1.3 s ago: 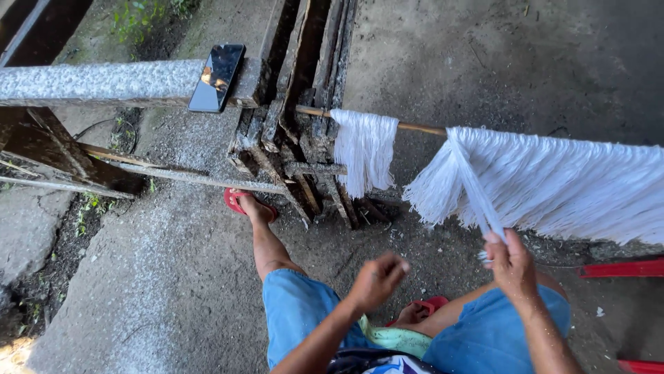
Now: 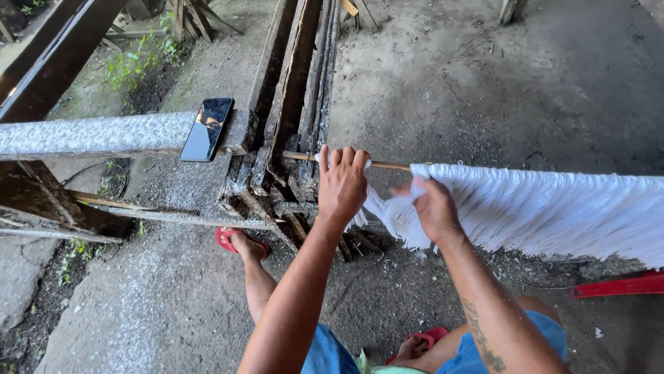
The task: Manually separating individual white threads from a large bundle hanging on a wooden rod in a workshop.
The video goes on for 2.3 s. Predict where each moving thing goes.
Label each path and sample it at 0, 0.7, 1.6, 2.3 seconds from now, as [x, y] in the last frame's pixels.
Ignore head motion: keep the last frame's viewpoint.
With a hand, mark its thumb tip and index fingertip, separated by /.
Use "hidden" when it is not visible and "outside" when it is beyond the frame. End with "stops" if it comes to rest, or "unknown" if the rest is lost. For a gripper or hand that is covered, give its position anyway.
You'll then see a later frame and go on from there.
thin bunch of white threads: [418, 187] [375, 210] [427, 245] [405, 225]
small bundle of white threads: [368, 197] [317, 184] [362, 195] [345, 192]
left hand: [361, 177]/[362, 162] [356, 232]/[324, 223] [396, 242]/[377, 227] [397, 236]/[390, 238]
right hand: [418, 176]/[408, 177] [359, 248]/[355, 237] [416, 284]/[406, 295] [416, 230]/[421, 229]

